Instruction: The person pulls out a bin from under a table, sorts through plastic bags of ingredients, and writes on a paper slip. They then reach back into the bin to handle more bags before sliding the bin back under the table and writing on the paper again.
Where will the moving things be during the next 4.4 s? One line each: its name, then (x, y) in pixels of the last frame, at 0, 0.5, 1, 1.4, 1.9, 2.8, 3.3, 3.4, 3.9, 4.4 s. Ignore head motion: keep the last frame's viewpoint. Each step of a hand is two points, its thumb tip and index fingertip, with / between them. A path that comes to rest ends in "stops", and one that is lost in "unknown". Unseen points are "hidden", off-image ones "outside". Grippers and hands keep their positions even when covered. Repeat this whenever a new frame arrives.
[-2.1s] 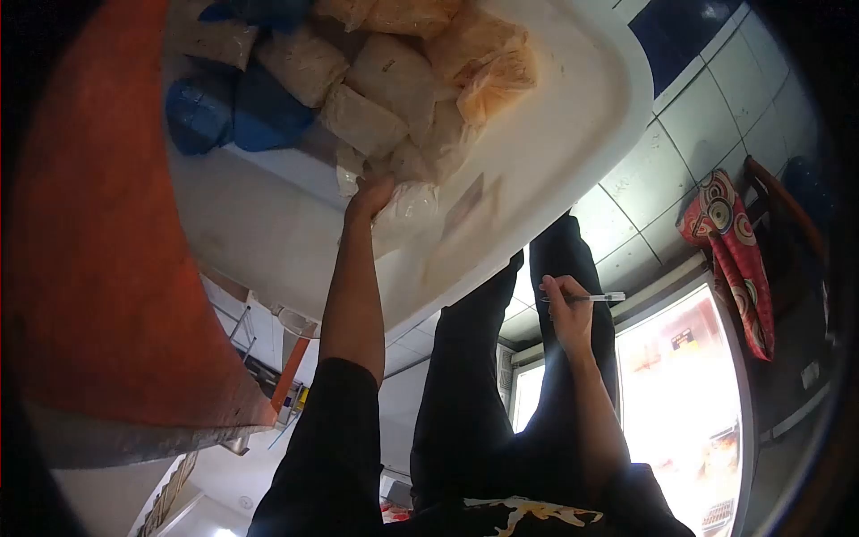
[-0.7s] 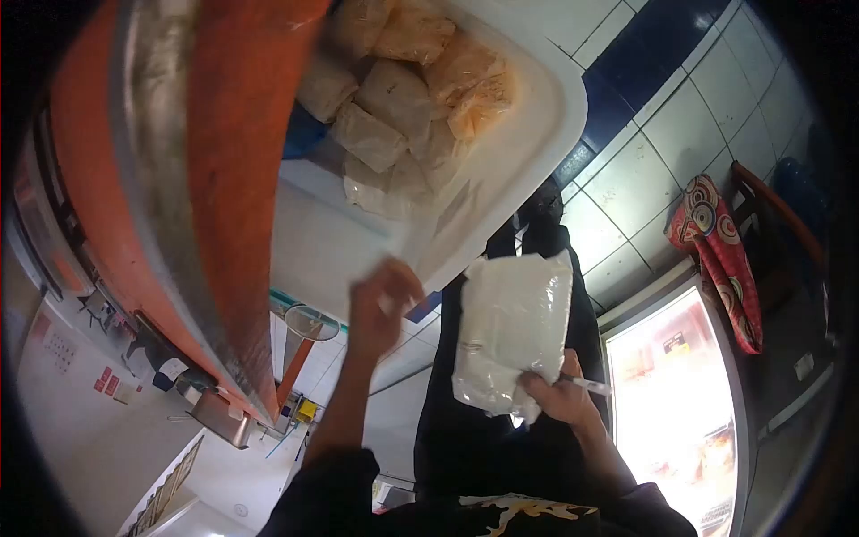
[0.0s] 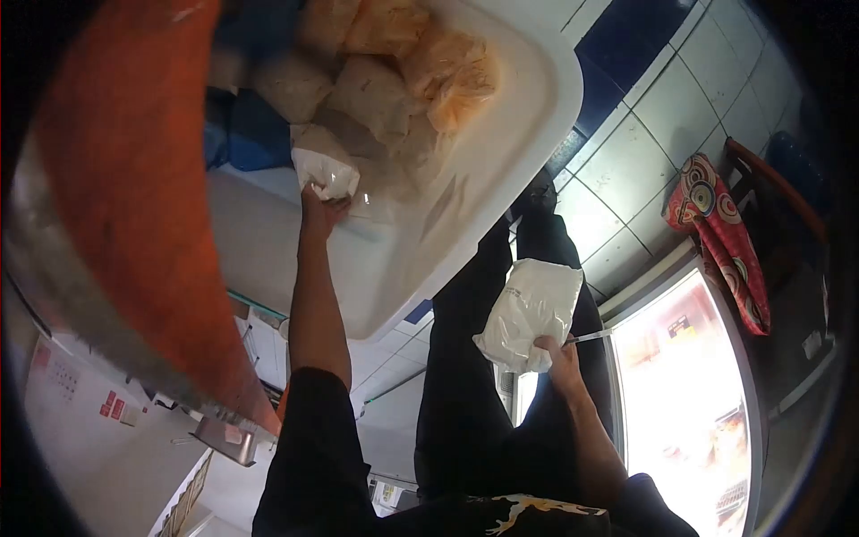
clear pen with black grip: (585, 337) (581, 336) (582, 332) (580, 331) (593, 353) (572, 363) (653, 164) (655, 147) (754, 211) (759, 198)
glossy white plastic bag of powder: (530, 315) (528, 314) (528, 311) (529, 311) (532, 330) (348, 219) (352, 206) stops
small off-white plastic bag of powder: (323, 162) (328, 174) (362, 168) (329, 141) (319, 154) stops
large translucent bag of white powder: hidden hidden hidden hidden hidden hidden hidden (201, 72) (216, 72) (384, 149)
left hand: (318, 177)/(331, 183) (327, 194)/(354, 188) (365, 178)/(396, 159) (326, 152)/(349, 127) (470, 338)/(460, 303) (340, 249)/(338, 245) (243, 92)/(231, 96) (224, 75)/(216, 84) (211, 92)/(206, 96) (231, 105)/(204, 109)
right hand: (539, 341)/(529, 336) (538, 340)/(530, 334) (536, 337)/(526, 331) (537, 337)/(527, 328) (543, 360)/(539, 339) (530, 360)/(525, 364) (595, 136)/(587, 148) (594, 118)/(587, 128) (671, 102)/(634, 107) (697, 102)/(663, 100)

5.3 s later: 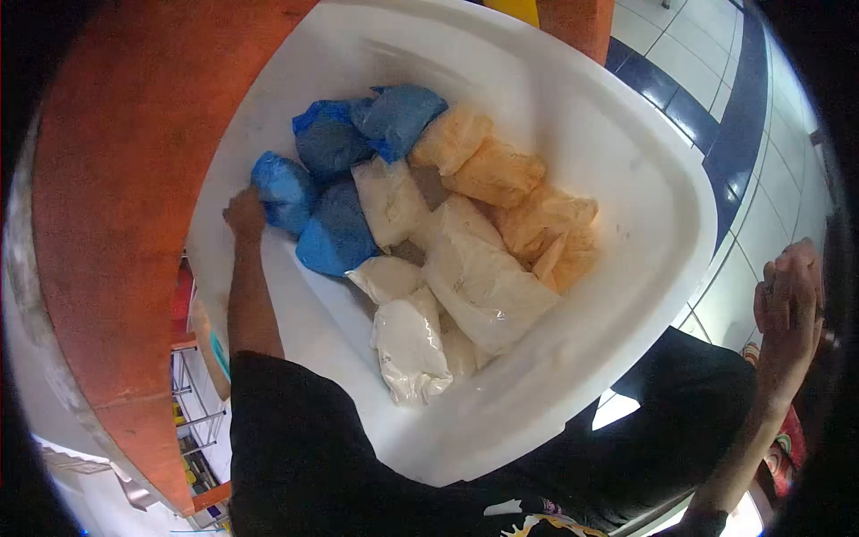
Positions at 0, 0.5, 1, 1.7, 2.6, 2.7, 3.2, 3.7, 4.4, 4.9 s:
clear pen with black grip: (823, 304) (817, 318) (819, 327) hidden (823, 333) (822, 336) (822, 337) (821, 316) (698, 328) (708, 277)
large white plastic bin: (436, 248) (436, 248) (436, 248) (436, 248) (436, 248) (436, 248) (436, 248) (436, 248) (451, 226) (455, 253)
bright blue knotted plastic bag: (283, 191) (255, 197) (284, 203) (284, 203) (297, 242) (296, 226) stops
plump blue plastic bag: (400, 118) (400, 118) (400, 118) (400, 118) (400, 118) (400, 118) (397, 112) (394, 100) stops
left hand: (254, 199)/(252, 194) (215, 197)/(209, 181) (358, 233)/(320, 204) (341, 249)/(316, 248) (292, 201)/(277, 175) (339, 164)/(319, 156) (375, 111)/(346, 117) (312, 111)/(309, 115) (311, 152)/(313, 150) (313, 93)/(303, 84)
right hand: (804, 318)/(797, 274) (791, 313)/(786, 274) (786, 306)/(789, 269) (805, 290)/(782, 288) (788, 273)/(766, 280) (789, 275)/(767, 284) (788, 274)/(766, 286) (777, 258)/(758, 276) (628, 316)/(623, 379) (657, 280)/(640, 373)

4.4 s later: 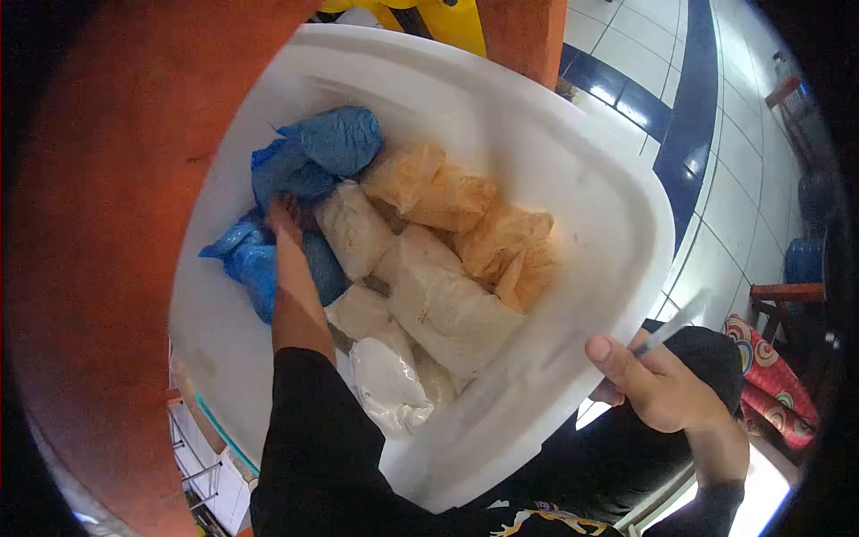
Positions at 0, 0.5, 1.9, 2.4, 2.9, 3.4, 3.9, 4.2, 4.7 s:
clear pen with black grip: (660, 336) (664, 290) (582, 403) (573, 408) (586, 437) (575, 469) (633, 512) (613, 522) (614, 506)
large white plastic bin: (409, 262) (421, 301) (343, 402) (344, 414) (340, 437) (352, 407) stops
dark blue plastic bag: (289, 173) (283, 202) hidden hidden hidden hidden hidden hidden hidden
teal plastic bin lid: (225, 432) (225, 432) (225, 432) (320, 511) (340, 509) (376, 531) stops
left hand: (269, 196)/(271, 193) (263, 143)/(252, 133) outside outside/(358, 523) outside/(365, 524) outside (202, 271)/(171, 247) (216, 296)/(212, 299) (214, 278)/(202, 260)
right hand: (586, 338)/(592, 393) (608, 305)/(606, 388) (481, 448)/(509, 417) (470, 436)/(503, 408) (485, 457)/(516, 430) (504, 470)/(543, 436) (575, 504)/(621, 467) (559, 508)/(609, 476) (557, 494)/(603, 469)

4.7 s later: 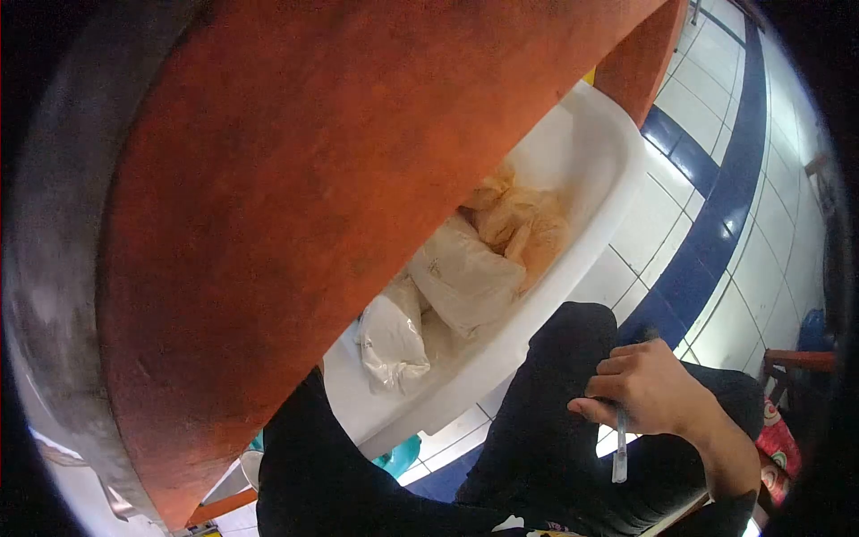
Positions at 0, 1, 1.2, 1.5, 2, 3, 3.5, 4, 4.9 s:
clear pen with black grip: (620, 438) (603, 469) (608, 462) (653, 425) outside (397, 443) (401, 448) (404, 452) (430, 427)
teal plastic bin lid: (397, 455) (397, 455) (397, 455) (397, 455) (397, 455) (355, 461) (350, 518) (366, 476) (352, 455)
metal strainer with red handle: (269, 478) (269, 478) (269, 478) (269, 478) (269, 478) (269, 478) (269, 485) (269, 491) (238, 476)
left hand: (309, 219)/(301, 202) (442, 267)/(413, 241) (444, 290)/(425, 248) (496, 295)/(489, 257) outside (295, 507)/(303, 498) (290, 498)/(306, 492) (289, 497)/(292, 502) (261, 510)/(284, 515)
right hand: (576, 410)/(613, 404) (567, 455)/(611, 425) (573, 447)/(606, 425) (627, 409)/(610, 405) outside (383, 437)/(395, 435) (393, 446)/(399, 450) (397, 445)/(400, 450) (420, 414)/(419, 427)

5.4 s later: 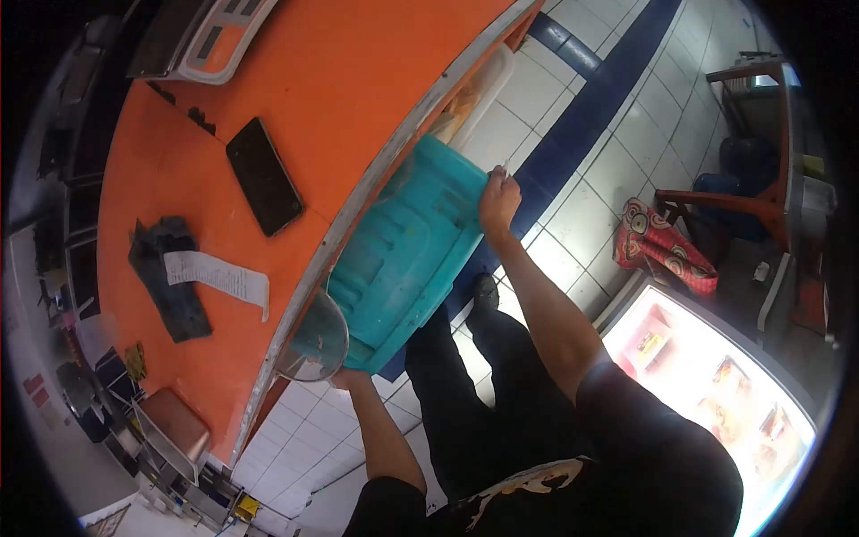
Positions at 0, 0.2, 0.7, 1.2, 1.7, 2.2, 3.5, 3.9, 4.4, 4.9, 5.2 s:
clear pen with black grip: (503, 175) (524, 141) (541, 64) (523, 101) (485, 173) (411, 315) (247, 292) (249, 290) (248, 289) (254, 285) (258, 279)
teal plastic bin lid: (400, 255) (422, 228) (459, 182) (479, 171) hidden hidden hidden hidden hidden hidden hidden
metal strainer with red handle: (314, 337) (323, 303) hidden hidden hidden hidden hidden hidden hidden hidden hidden
long white paper slip: (219, 277) (219, 277) (219, 277) (219, 277) (219, 277) (219, 277) (239, 261) stops
left hand: (323, 354)/(331, 350) (330, 322)/(335, 319) (333, 266)/(336, 262) (340, 223)/(341, 222) (369, 256)/(348, 260) (237, 319)/(201, 312) (245, 314)/(217, 295) (244, 313)/(217, 295) (244, 315)/(222, 298) (247, 317)/(230, 301) (247, 317)/(231, 301)
right hand: (500, 165)/(493, 180) (520, 131)/(512, 144) (533, 60)/(529, 75) (529, 56)/(534, 58) (541, 58)/(532, 64) (375, 325)/(386, 317) (232, 296)/(238, 300) (234, 290)/(239, 298) (235, 290)/(240, 298) (238, 285)/(244, 293) (239, 276)/(246, 283)

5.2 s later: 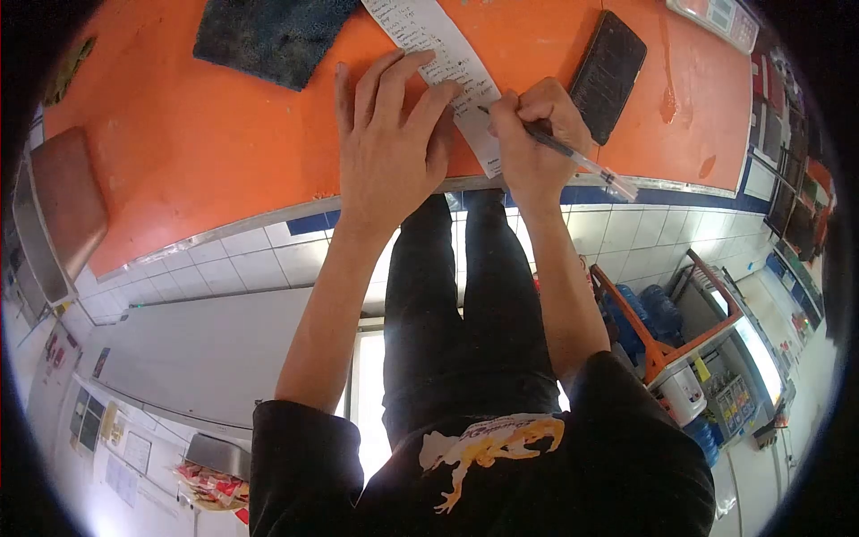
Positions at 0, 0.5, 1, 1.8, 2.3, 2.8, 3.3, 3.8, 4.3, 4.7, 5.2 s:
clear pen with black grip: (561, 149) (566, 151) (562, 149) (565, 149) (569, 148) (612, 194) (564, 151) (560, 152) (547, 154) (571, 157) (553, 162)
long white paper slip: (442, 55) (441, 54) (441, 54) (446, 55) (446, 54) (444, 61) (453, 64) (455, 67) stops
left hand: (431, 125)/(453, 96) (436, 122)/(454, 95) (440, 118)/(454, 94) (442, 118)/(453, 94) (443, 118)/(455, 95) (467, 131)/(462, 94) (468, 140)/(458, 96) (467, 143)/(458, 93) (462, 148)/(457, 90) stops
right hand: (503, 95)/(523, 121) (502, 97)/(527, 124) (506, 96)/(526, 122) (518, 91)/(532, 119) (517, 85)/(532, 114) (543, 119)/(571, 136) (510, 93)/(527, 119) (499, 98)/(516, 124) (477, 107)/(501, 124) (506, 92)/(522, 120) (485, 100)/(515, 115)

